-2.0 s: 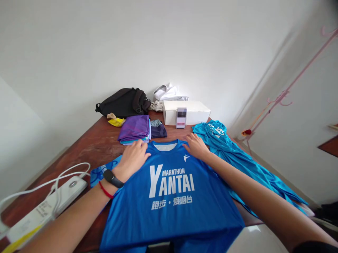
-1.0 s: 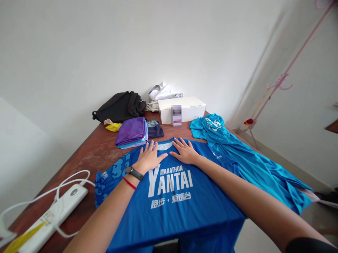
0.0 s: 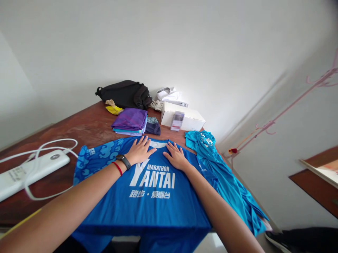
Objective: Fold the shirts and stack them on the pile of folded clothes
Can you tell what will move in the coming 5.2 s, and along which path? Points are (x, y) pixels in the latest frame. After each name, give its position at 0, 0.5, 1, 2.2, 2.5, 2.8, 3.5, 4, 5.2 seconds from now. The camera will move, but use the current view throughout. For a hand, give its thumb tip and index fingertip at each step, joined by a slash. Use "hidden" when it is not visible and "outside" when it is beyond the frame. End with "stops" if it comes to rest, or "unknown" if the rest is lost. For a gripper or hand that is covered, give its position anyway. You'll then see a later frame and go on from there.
left hand: (155, 149)/(151, 140) (161, 159)/(163, 149) (156, 150)/(153, 138) (155, 149)/(150, 140) (155, 149)/(151, 140) (155, 149)/(151, 140) (154, 148)/(150, 137) (153, 147)/(149, 139) (158, 152)/(159, 144)

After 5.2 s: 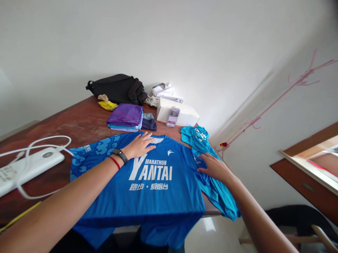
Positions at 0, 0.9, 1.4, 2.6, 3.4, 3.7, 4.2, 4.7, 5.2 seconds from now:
left hand: (155, 147)/(156, 139) (156, 142)/(157, 137) (156, 144)/(158, 146) (156, 149)/(158, 147) (167, 151)/(167, 147) (185, 148)/(185, 142) (185, 148)/(184, 143) (187, 145)/(186, 141) (188, 187)/(192, 171)
right hand: (199, 169)/(197, 160) (201, 141)/(201, 145) (174, 151)/(175, 148) (184, 181)/(181, 179) (199, 178)/(195, 179) (196, 179)/(196, 177) (197, 179)/(197, 181) (199, 181)/(193, 177) (197, 178)/(194, 176)

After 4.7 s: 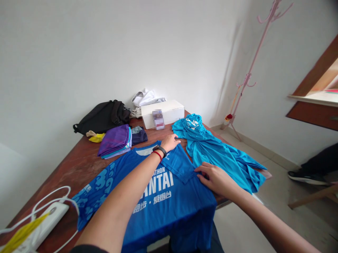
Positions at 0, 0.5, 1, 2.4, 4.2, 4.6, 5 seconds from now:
left hand: (181, 141)/(179, 138) (189, 187)/(191, 167) (188, 194)/(191, 172) (205, 196)/(199, 168) unknown
right hand: (199, 174)/(194, 173) (197, 172)/(194, 171) (191, 167)/(188, 163) (172, 153)/(171, 145) (161, 150)/(166, 156) stops

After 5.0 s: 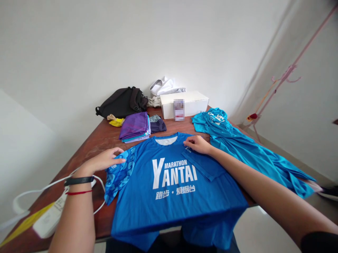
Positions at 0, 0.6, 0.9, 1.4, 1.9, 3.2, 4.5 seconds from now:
left hand: (127, 160)/(126, 154) (131, 161)/(137, 146) (148, 154)/(149, 145) (150, 154)/(151, 146) (155, 158)/(158, 155) stops

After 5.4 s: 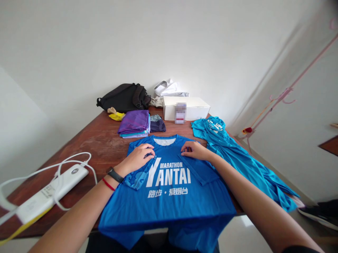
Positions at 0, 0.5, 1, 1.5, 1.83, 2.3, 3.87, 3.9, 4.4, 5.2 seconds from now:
blue Yantai Marathon T-shirt: (167, 187) (167, 187) (168, 188) (168, 188) (168, 188) (168, 188) (167, 190) (167, 190) (166, 186) (164, 193)
left hand: (154, 155)/(155, 157) (157, 156)/(159, 152) (154, 155)/(155, 143) (129, 159)/(118, 160) (124, 182)/(123, 173) (148, 174)/(151, 161) (154, 165)/(158, 158) (154, 164)/(157, 159) (153, 162)/(156, 161) (205, 222)/(189, 215)
right hand: (181, 154)/(182, 153) (181, 154)/(182, 153) (181, 154)/(182, 153) (181, 154)/(182, 153) (181, 154)/(181, 153) (181, 155)/(181, 153) (183, 148)/(186, 151) (184, 150)/(187, 153) outside/(222, 239) (203, 195)/(190, 194)

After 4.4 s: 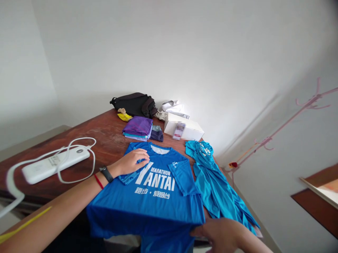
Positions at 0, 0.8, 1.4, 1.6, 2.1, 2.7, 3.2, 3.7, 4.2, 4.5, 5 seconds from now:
left hand: (149, 162)/(150, 162) (180, 217)/(167, 212) (169, 203)/(162, 210) (172, 197)/(163, 203) (169, 180)/(163, 192) (144, 192)/(151, 181) (147, 180)/(152, 180) (154, 183)/(151, 182) (153, 188)/(149, 192) (153, 201)/(152, 191) (141, 195)/(152, 190)
right hand: outside/(189, 247) (183, 194)/(172, 195) (174, 218)/(174, 216) (171, 246)/(166, 236) (163, 223)/(154, 214) (163, 185)/(159, 171) (158, 187)/(152, 177) (152, 195)/(153, 181) (150, 199)/(155, 189) (151, 195)/(152, 185) (155, 189)/(155, 187)

